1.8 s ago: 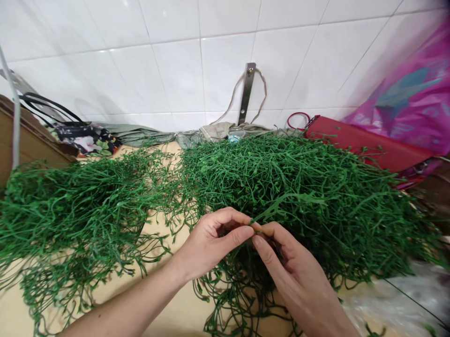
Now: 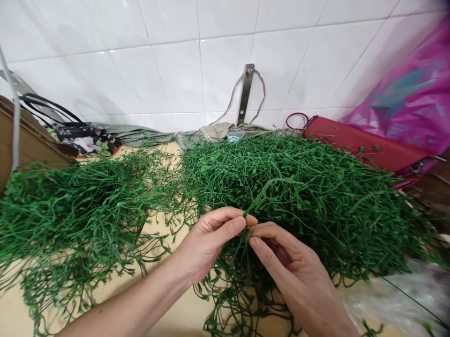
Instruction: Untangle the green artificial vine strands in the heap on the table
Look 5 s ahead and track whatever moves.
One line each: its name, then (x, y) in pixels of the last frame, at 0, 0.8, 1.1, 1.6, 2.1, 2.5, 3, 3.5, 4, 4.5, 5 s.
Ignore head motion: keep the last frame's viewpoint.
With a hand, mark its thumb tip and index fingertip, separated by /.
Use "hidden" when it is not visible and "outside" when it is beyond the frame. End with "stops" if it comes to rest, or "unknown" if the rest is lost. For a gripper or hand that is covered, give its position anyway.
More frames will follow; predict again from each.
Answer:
green artificial vine sprig: (253, 206) (253, 209) (239, 210) (220, 201) (248, 202) (243, 212) (256, 207) (261, 212) (233, 213) (256, 205) (244, 204)
left hand: (252, 219)/(251, 219) (255, 232)/(255, 229) (252, 222)/(249, 224) (225, 193)/(224, 193) (250, 224)/(244, 219) (254, 224)/(250, 218) (251, 229)/(250, 225) (248, 231)/(250, 228) (240, 208)/(231, 208) (255, 225)/(242, 227) (246, 214)/(236, 224)
right hand: (254, 237)/(249, 245) (257, 236)/(253, 245) (253, 238)/(256, 264) (249, 261)/(243, 286) (245, 240)/(238, 230) (256, 232)/(252, 242) (258, 232)/(256, 244) (249, 241)/(246, 246) (237, 274)/(244, 303) (246, 241)/(243, 227) (231, 274)/(234, 293)

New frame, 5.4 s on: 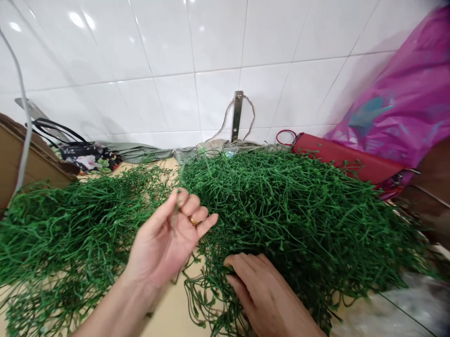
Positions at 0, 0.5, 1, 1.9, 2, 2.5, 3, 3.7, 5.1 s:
green artificial vine sprig: (178, 195) (156, 196) hidden hidden hidden hidden hidden hidden hidden
green artificial vine sprig: hidden hidden hidden hidden hidden hidden hidden (133, 137) (273, 190)
left hand: (184, 193)/(177, 205) (157, 189)/(147, 198) (181, 208)/(188, 195) (226, 218)/(224, 205) (223, 218)/(221, 206) (214, 211)/(217, 202) (158, 213)/(160, 195) (49, 107)/(92, 108) (247, 192)/(246, 187)
right hand: (237, 272)/(228, 278) (242, 273)/(230, 275) (239, 268)/(228, 274) (221, 257)/(223, 252) (220, 251)/(221, 247) (221, 232)/(222, 238) (219, 234)/(221, 240) (235, 240)/(227, 204) (298, 158)/(277, 159)

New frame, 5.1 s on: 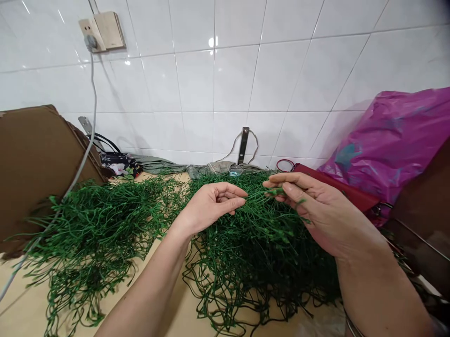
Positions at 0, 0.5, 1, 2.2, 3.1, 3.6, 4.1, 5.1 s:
green artificial vine sprig: (264, 201) (259, 218) (262, 216) (259, 219) (270, 233) (265, 221) (264, 212) (258, 212)
left hand: (247, 201)/(247, 198) (253, 216)/(253, 198) (258, 207)/(255, 209) (252, 210)/(251, 218) (261, 208)/(256, 225) (256, 213)/(259, 217) (251, 205)/(250, 207) (250, 207)/(246, 216)
right hand: (277, 182)/(268, 181) (259, 209)/(252, 212) (267, 203)/(268, 213) (266, 202)/(262, 206) (263, 203)/(258, 202) (268, 209)/(267, 206) (268, 192)/(268, 188) (260, 198)/(260, 206)

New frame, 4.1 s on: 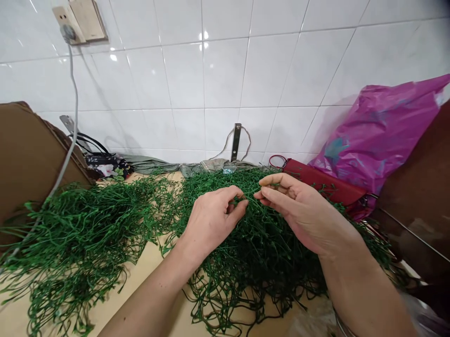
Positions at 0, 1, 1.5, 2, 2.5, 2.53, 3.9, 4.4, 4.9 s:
green artificial vine sprig: (256, 208) (250, 208) (263, 211) (261, 212) (252, 212) (252, 212) (252, 219) stops
left hand: (243, 202)/(242, 204) (242, 204)/(239, 213) (250, 196)/(250, 198) (253, 206)/(250, 203) (247, 209)/(246, 213) (247, 210)/(246, 213) (252, 199)/(246, 215) (252, 203)/(245, 216) (251, 201)/(246, 213)
right hand: (259, 188)/(260, 184) (252, 195)/(252, 202) (293, 179)/(284, 175) (257, 197)/(250, 201) (255, 202)/(250, 195) (254, 202)/(249, 197) (259, 199)/(254, 205) (255, 201)/(254, 210) (260, 197)/(258, 201)

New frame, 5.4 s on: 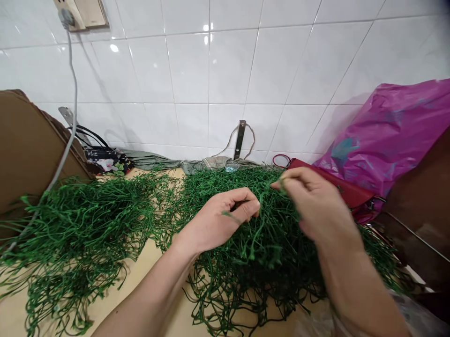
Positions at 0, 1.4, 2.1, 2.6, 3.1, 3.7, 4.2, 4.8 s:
green artificial vine sprig: (257, 227) (248, 212) (244, 199) (247, 193) (264, 199) (254, 208) (256, 207) (270, 236)
left hand: (260, 201)/(253, 216) (259, 197)/(244, 207) (241, 188)/(233, 192) (239, 181)/(239, 182) (251, 184)/(250, 187) (238, 200)/(234, 204) (244, 199)/(237, 205) (262, 228)/(256, 233)
right hand: (284, 181)/(285, 181) (259, 192)/(254, 199) (314, 178)/(298, 168) unknown

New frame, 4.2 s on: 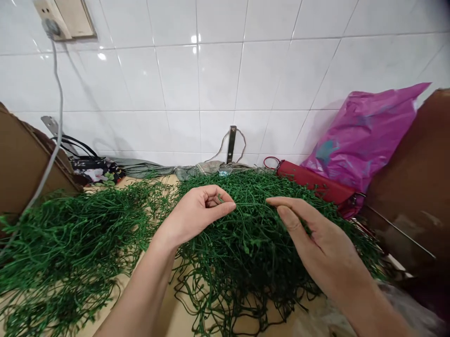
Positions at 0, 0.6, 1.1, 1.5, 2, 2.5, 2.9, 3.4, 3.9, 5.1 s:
green artificial vine sprig: (250, 211) (265, 238) (261, 244) (268, 251) (269, 253) (255, 266) (232, 278) (236, 271) (227, 283) (229, 282)
left hand: (239, 204)/(232, 210) (257, 231)/(251, 237) (257, 237)/(257, 244) (266, 242)/(263, 256) (266, 243)/(262, 258) (249, 255)/(245, 273) (226, 274)/(230, 282) (220, 262)/(219, 276) (222, 272)/(226, 282) (226, 270)/(225, 285)
right hand: (284, 206)/(268, 202) (292, 230)/(281, 227) (264, 246)/(262, 231) (275, 245)/(268, 244) (276, 239)/(271, 242) (266, 249)/(260, 254) (240, 264)/(236, 276) (276, 239)/(266, 229) (233, 272)/(227, 269) (236, 266)/(226, 260)

